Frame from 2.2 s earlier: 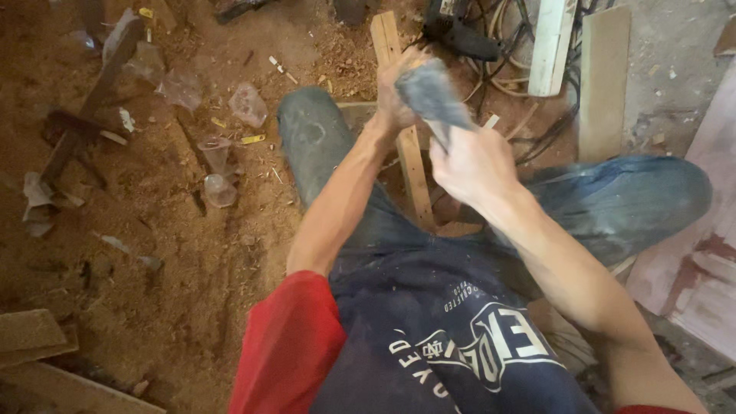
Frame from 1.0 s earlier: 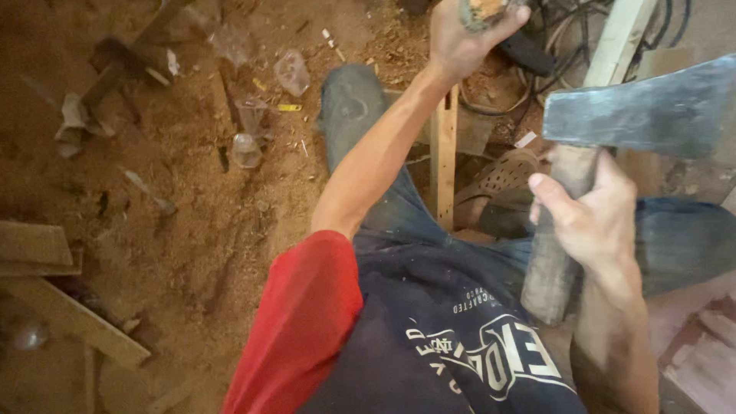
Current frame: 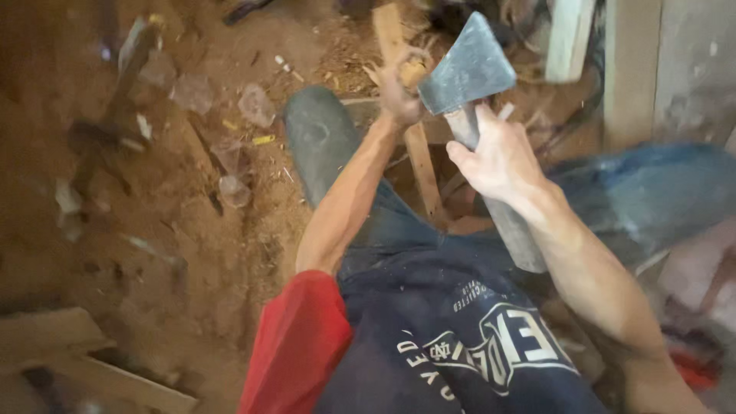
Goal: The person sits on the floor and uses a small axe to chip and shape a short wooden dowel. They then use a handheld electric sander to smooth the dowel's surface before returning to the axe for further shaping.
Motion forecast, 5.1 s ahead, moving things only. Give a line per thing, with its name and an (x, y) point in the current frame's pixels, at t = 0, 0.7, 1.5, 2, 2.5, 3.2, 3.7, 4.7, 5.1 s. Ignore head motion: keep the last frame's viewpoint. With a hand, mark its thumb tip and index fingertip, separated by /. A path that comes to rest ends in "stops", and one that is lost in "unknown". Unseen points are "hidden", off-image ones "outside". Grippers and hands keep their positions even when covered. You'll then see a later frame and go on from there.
small axe with wooden handle: (466, 117) (553, 142) (470, 125) (468, 88) (481, 124) (531, 131) (589, 157) (590, 205) (487, 105)
wooden-handled chisel: (412, 74) (395, 38) (431, 71) (418, 56) (411, 58) (412, 40) (431, 127) (447, 92) (433, 62)
left hand: (441, 76)/(430, 59) (430, 45)/(420, 27) (445, 76)/(439, 46) (442, 69)/(432, 33) (433, 61)/(422, 46) (450, 31)/(438, 17) (460, 155)/(463, 139) (461, 100)/(457, 78) (451, 71)/(445, 43)
right hand: (453, 141)/(474, 111) (509, 171)/(540, 148) (455, 129)/(463, 113) (449, 118)/(458, 110) (464, 152)/(477, 122) (497, 153)/(509, 140) (524, 156)/(536, 146) (501, 154)/(503, 140) (454, 140)/(461, 113)

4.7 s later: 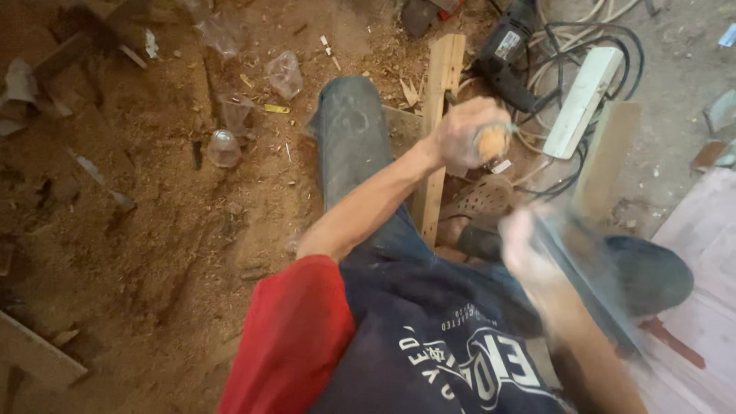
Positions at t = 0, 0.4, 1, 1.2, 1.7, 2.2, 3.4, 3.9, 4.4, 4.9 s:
small axe with wooden handle: (575, 276) (521, 153) (485, 104) (469, 112) (480, 136) (474, 138) (511, 84) (522, 44) stops
wooden-handled chisel: (485, 138) (478, 103) (441, 75) (432, 75) (449, 83) hidden (576, 9) (546, 42) stops
long narrow wooden plank with slots: (430, 190) (430, 190) (430, 190) (430, 190) (430, 190) (430, 190) (431, 180) (425, 197) (407, 186) (406, 197)
left hand: (496, 149)/(504, 129) (493, 121)/(500, 95) (471, 87)/(477, 64) (467, 94)/(473, 80) (469, 110)/(475, 98) (449, 117)/(451, 101) (467, 116)/(448, 62) (446, 105)/(417, 66) (433, 103)/(404, 83) (423, 131)/(398, 115)
right hand: (513, 209)/(521, 197) (491, 182)/(504, 161) (498, 160)/(510, 133) (486, 173)/(500, 144) (491, 169)/(503, 146) (475, 176)/(490, 159) (498, 71)/(497, 65) (474, 116)/(479, 117) (401, 165)/(419, 146) (401, 185)/(409, 180)

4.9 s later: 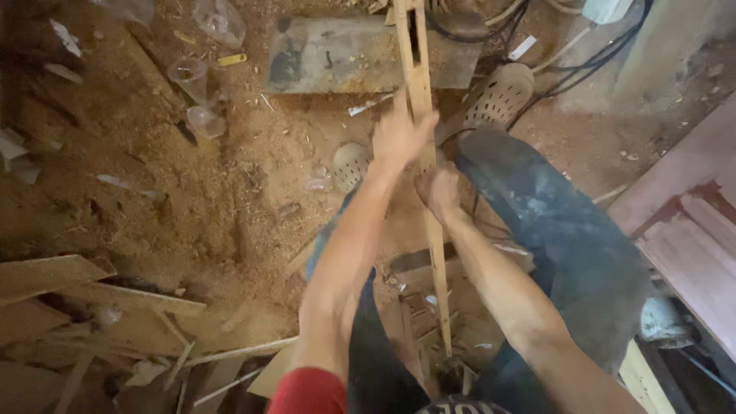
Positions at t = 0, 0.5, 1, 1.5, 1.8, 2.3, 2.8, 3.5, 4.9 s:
long narrow wooden plank with slots: (428, 173) (424, 174) (408, 134) (416, 174) (400, 166) (376, 97) (377, 38) (403, 71) (444, 102)
dark corded electric drill: outside outside outside outside outside outside outside outside (472, 360)
left hand: (433, 118)/(401, 88) (390, 160)/(403, 143) (439, 170)/(403, 150) (416, 113)/(379, 86) (388, 70)/(353, 60) (394, 99)/(351, 80) (407, 64)/(365, 40) (421, 78)/(403, 54) (481, 334)/(485, 305)
right hand: (418, 171)/(427, 161) (403, 143)/(426, 139) (389, 129)/(416, 99) (365, 64)/(382, 40) (426, 69)/(410, 81) (501, 10)/outside outside (626, 404)/(655, 366) (494, 347)/(498, 329)

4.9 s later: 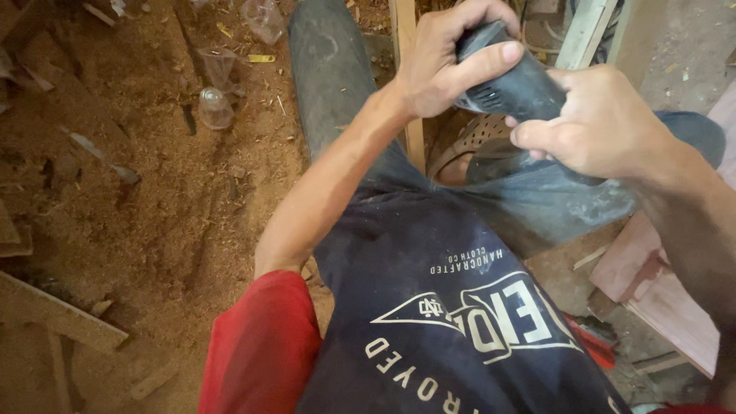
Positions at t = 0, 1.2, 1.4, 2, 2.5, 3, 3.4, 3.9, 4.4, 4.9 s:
dark corded electric drill: (506, 80) outside outside outside (489, 53) (475, 59) (475, 32) (474, 41) (483, 69) (485, 70)
left hand: (512, 55)/(512, 37) (486, 20)/outside (486, 20)/outside (479, 24)/outside (467, 65)/(471, 36) (453, 49)/(464, 22) (458, 48)/(459, 21) (457, 53)/(458, 26) (463, 63)/(465, 32) (473, 51)/(473, 22)
right hand: (520, 136)/(521, 123) (541, 161)/(528, 83) (535, 157)/(521, 68) (514, 127)/(507, 44) (502, 121)/(499, 40) (495, 108)/(491, 33) (492, 91)/(483, 17) (489, 99)/(482, 24) (501, 117)/(490, 43) (499, 112)/(495, 41)

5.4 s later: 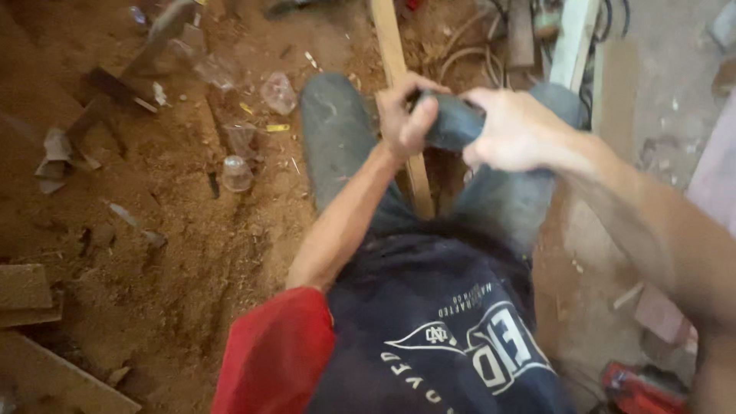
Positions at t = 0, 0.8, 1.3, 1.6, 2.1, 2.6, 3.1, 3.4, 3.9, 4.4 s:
dark corded electric drill: (451, 121) (448, 132) (444, 123) (433, 117) (440, 115) (438, 115) (442, 118) (438, 115) (441, 112) (473, 115)
left hand: (433, 108)/(439, 96) (421, 95)/(430, 95) (418, 94)/(425, 90) (409, 99)/(418, 89) (419, 106)/(420, 90) (420, 109)/(421, 94) (416, 112)/(418, 99) (415, 109)/(419, 95) (421, 89)/(426, 87) unknown
right hand: (470, 164)/(463, 112) (466, 159)/(454, 106) (460, 151)/(449, 98) (456, 151)/(447, 93) (463, 144)/(448, 88) (458, 137)/(441, 79) (469, 147)/(455, 100) (463, 147)/(448, 97) (459, 137)/(450, 95) (498, 154)/(479, 102)

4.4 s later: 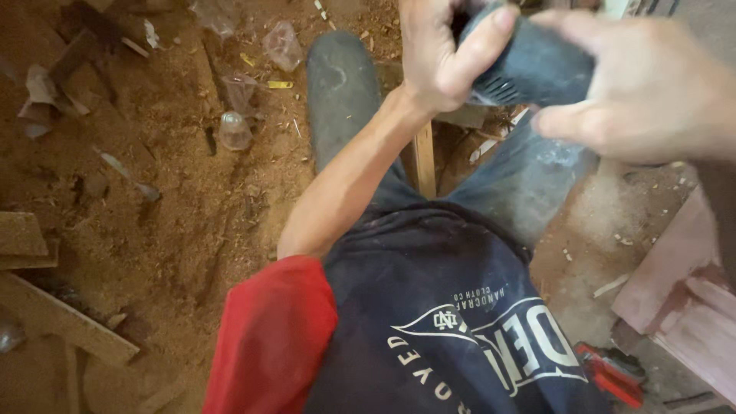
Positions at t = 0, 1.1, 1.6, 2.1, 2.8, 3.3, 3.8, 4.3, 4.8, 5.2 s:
dark corded electric drill: (523, 63) (488, 76) (478, 55) (478, 56) (475, 56) (471, 54) (471, 59) (490, 69) (502, 81) (499, 78)
right hand: (547, 121)/(535, 46) (509, 124)/(507, 34) (508, 100)/(501, 17) (503, 97)/(497, 15) (504, 94)/(489, 18) (506, 89)/(486, 20) (509, 92)/(488, 27) (514, 116)/(509, 48) (525, 133)/(524, 43) (522, 129)/(518, 41)

